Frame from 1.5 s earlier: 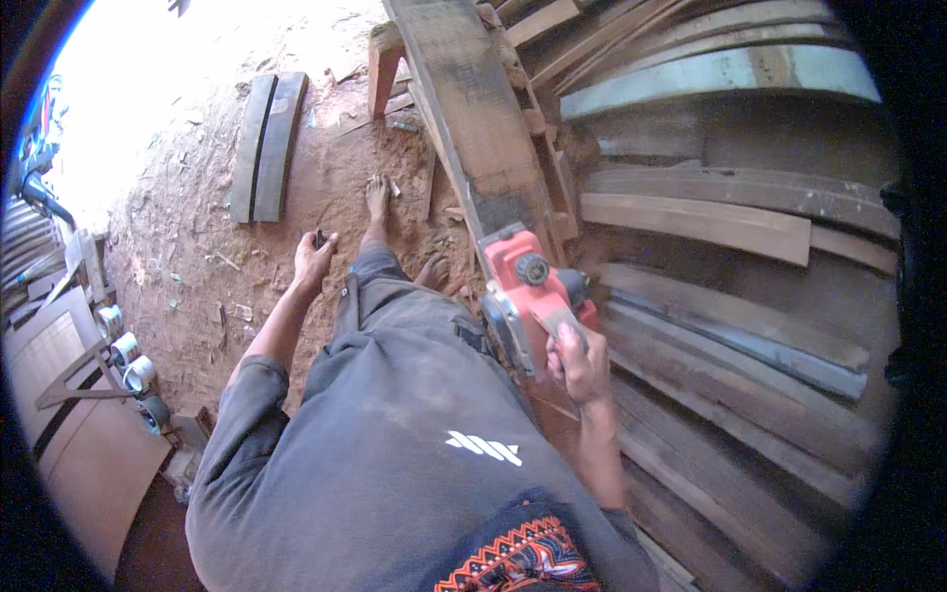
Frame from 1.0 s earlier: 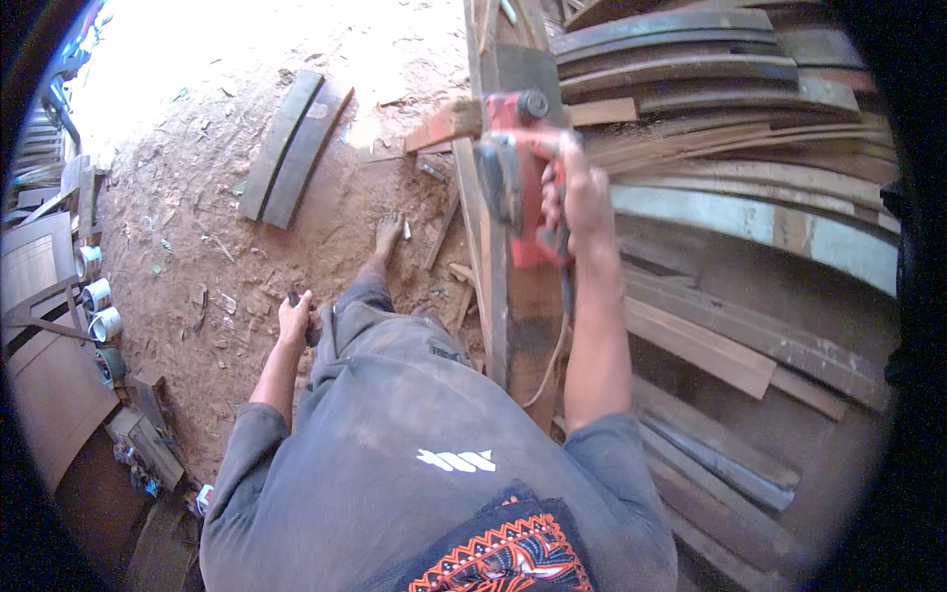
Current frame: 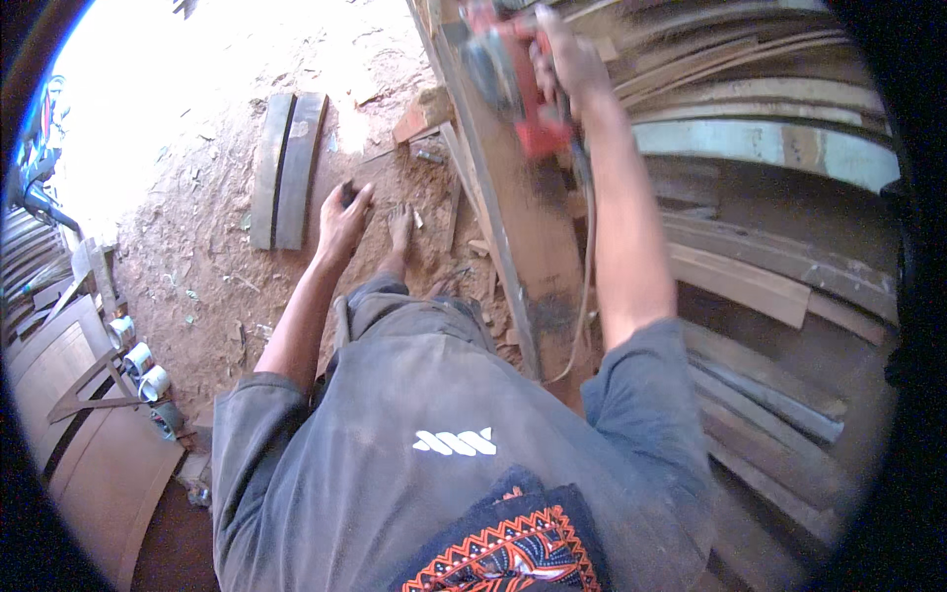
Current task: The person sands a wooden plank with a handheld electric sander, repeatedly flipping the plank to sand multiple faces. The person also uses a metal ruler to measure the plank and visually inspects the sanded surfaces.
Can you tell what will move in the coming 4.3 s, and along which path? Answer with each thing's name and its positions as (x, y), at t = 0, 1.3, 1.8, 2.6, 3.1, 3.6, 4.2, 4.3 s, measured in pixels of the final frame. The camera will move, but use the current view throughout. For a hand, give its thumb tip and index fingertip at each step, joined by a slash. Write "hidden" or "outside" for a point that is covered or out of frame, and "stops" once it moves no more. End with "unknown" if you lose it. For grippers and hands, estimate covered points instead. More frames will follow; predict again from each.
red electric hand planer (sander): (518, 74) (535, 120) (532, 119) (614, 400) (603, 403) (601, 400) (561, 384) (555, 365)
metal try square ruler: (348, 194) (477, 193) (448, 187) (537, 267) (537, 267) (531, 274) (383, 231) (351, 263)
left hand: (370, 189)/(365, 200) (491, 199)/(473, 193) (476, 191)/(449, 187) (589, 339)/(615, 306) (662, 398)/(627, 380) (614, 320)/(617, 286) (432, 258)/(404, 235) (393, 274)/(366, 265)
right hand: (548, 15)/(522, 50) (566, 68)/(553, 106) (565, 78)/(543, 119) (628, 413)/(609, 408) (623, 416)/(619, 392) (616, 423)/(598, 414) (577, 398)/(568, 410) (575, 368)/(564, 382)

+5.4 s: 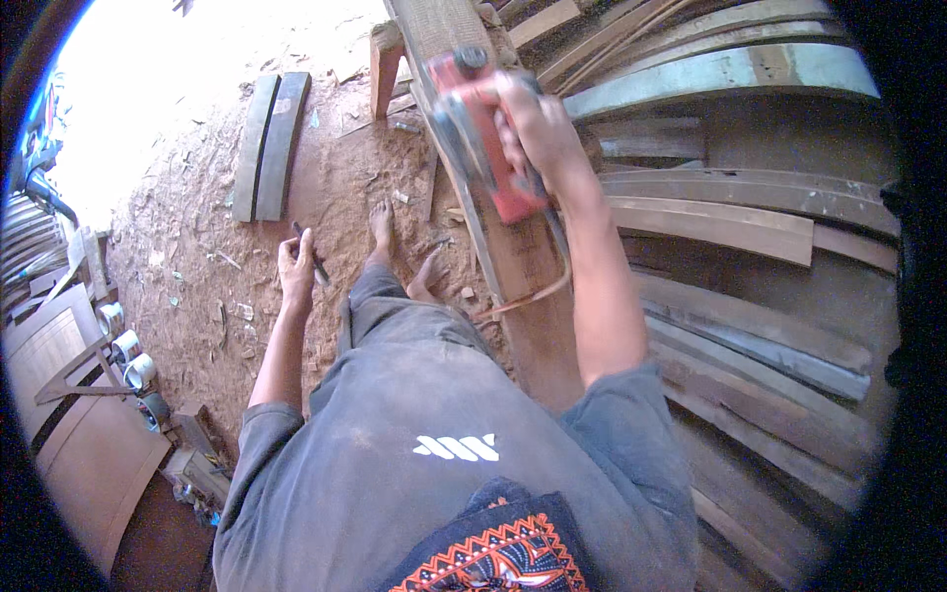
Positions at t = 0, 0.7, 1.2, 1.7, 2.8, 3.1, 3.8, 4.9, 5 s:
red electric hand planer (sander): (484, 133) (535, 193) outside (492, 124) outside (454, 61) (463, 24) (484, 46) (466, 12)
metal try square ruler: (308, 247) (413, 146) (439, 140) (372, 163) (280, 237) (285, 227) (330, 139) (430, 131) (431, 131)
left hand: (308, 228)/(307, 237) (443, 156)/(431, 156) (465, 170)/(454, 154) (404, 167)/(383, 172) (293, 224)/(291, 237) (300, 208)/(296, 222) (354, 126)/(348, 142) (451, 134)/(441, 135) (452, 135)/(438, 135)
right hand: (506, 74)/(479, 104) (571, 185)/(563, 225) outside (522, 109)/(519, 149) outside (490, 35)/(489, 81) outside/(469, 3) (499, 9)/(492, 45) outside/(476, 7)

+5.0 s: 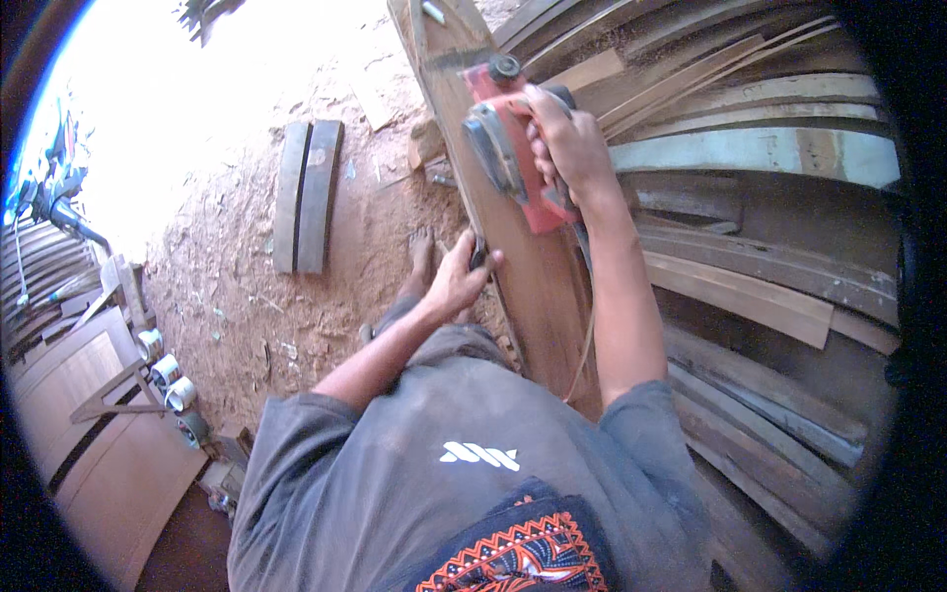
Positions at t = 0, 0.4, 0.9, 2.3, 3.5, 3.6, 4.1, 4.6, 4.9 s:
red electric hand planer (sander): (516, 142) (485, 79) (586, 387) (480, 182) (582, 389) (582, 374) (549, 238) (485, 57) (523, 150)
metal try square ruler: (478, 255) (481, 254) (367, 316) (347, 348) (472, 248) (470, 251) (487, 266) (493, 278) (492, 262)
left hand: (498, 252)/(483, 245) (500, 254)/(486, 240) (383, 308)/(376, 316) (354, 332)/(358, 341) (499, 247)/(490, 246) (497, 248)/(485, 250) (505, 268)/(489, 264) (511, 279)/(489, 275) (510, 268)/(494, 259)
right hand: (531, 91)/(526, 130) (495, 19)/(488, 51) (623, 391)/(597, 397) (499, 122)/(505, 162) (610, 400)/(600, 419) (610, 380)/(600, 400) (581, 203)/(568, 233) outside/(488, 26) (572, 83)/(532, 109)

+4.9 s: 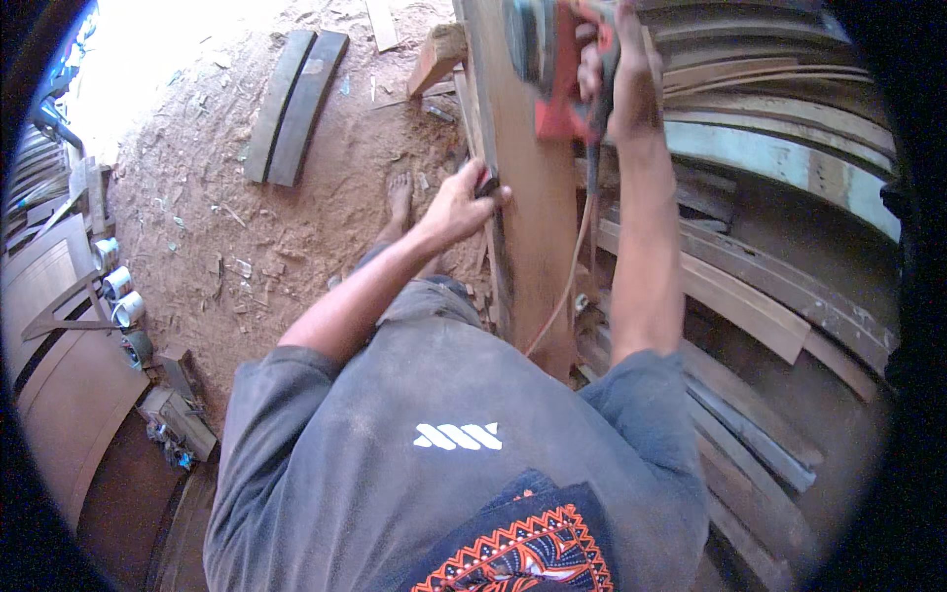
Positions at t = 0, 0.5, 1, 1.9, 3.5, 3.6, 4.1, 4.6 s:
red electric hand planer (sander): (562, 56) (544, 386) (532, 292) outside (563, 404) (560, 407) (559, 406) (549, 400)
thick wooden plank: (530, 175) (530, 175) (530, 175) (530, 175) (534, 201) (533, 199) (542, 215) (542, 215)
metal try square ruler: (487, 184) (367, 232) (372, 232) (326, 210) (450, 289) (452, 283) (333, 277) (417, 141)
left hand: (506, 192)/(489, 181) (391, 224)/(379, 236) (392, 225)/(385, 236) (347, 199)/(340, 213) (493, 309)/(457, 277) (489, 305)/(455, 266) (347, 241)/(351, 238) (335, 59)/(358, 57)
right hand: (631, 5)/(580, 23) (563, 391)/(551, 407) (577, 269)/(561, 298) outside (567, 394)/(553, 388) (566, 398)/(551, 393) (565, 401)/(548, 398) (625, 314)/(622, 304)

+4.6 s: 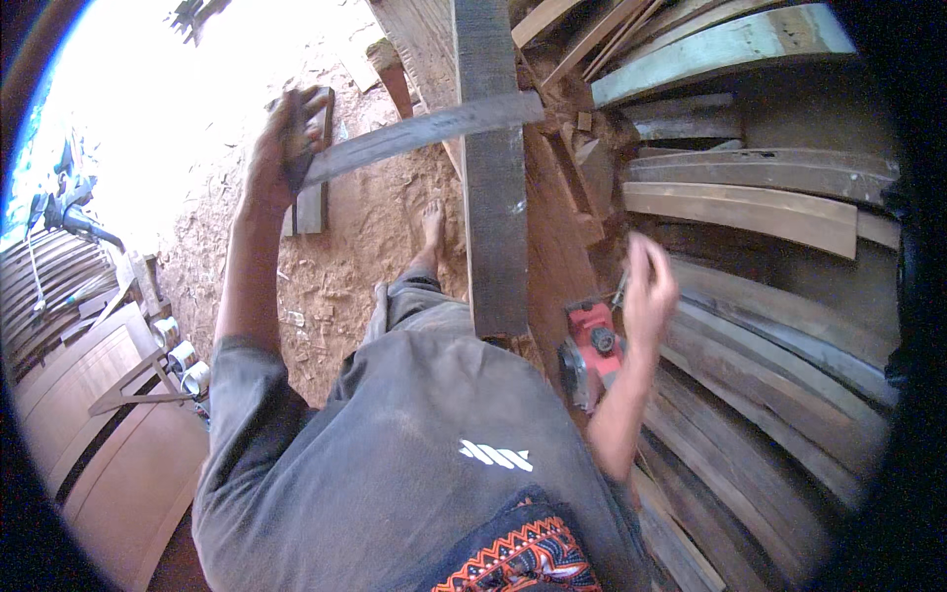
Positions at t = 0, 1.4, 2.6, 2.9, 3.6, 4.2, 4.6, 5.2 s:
red electric hand planer (sander): (593, 352) (593, 352) (593, 352) (593, 352) (593, 352) (596, 360) (606, 362) (476, 71)
thick wooden plank: (494, 163) (488, 144) (463, 204) (428, 176) (492, 186) (507, 156) (474, 87) (474, 87)
metal try square ruler: (377, 144) (286, 237) (369, 214) (335, 188) (392, 207) (494, 247) (430, 169) (449, 137)
left hand: (283, 100)/(307, 94) (283, 203)/(287, 200) (426, 222)/(396, 194) (405, 169)/(375, 158) (471, 227)/(421, 169) (512, 269)/(487, 218) (456, 178)/(429, 158) (468, 132)/(441, 130)
right hand: (637, 246)/(634, 238) (504, 275)/(517, 248) (494, 245)/(502, 156) (482, 195)/(497, 100) (509, 229)/(517, 156) (614, 359)/(623, 348) (640, 372)/(611, 370) (542, 44)/(543, 98)

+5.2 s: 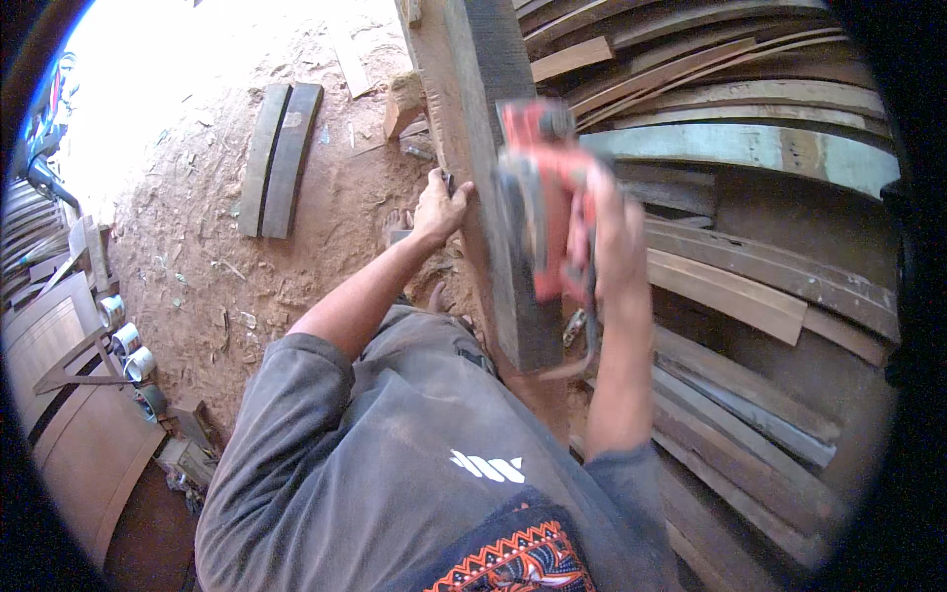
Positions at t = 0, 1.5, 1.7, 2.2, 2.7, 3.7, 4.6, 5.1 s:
red electric hand planer (sander): (547, 200) (518, 194) (503, 45) (570, 358) (533, 35) (517, 66) (543, 94) (526, 171)
right hand: (601, 169)/(578, 210) (578, 215)/(557, 260) outside/(522, 37) (598, 380)/(582, 403) (565, 2)/(539, 45) (559, 21)/(539, 66) (586, 74)/(569, 124) (578, 166)/(564, 202)

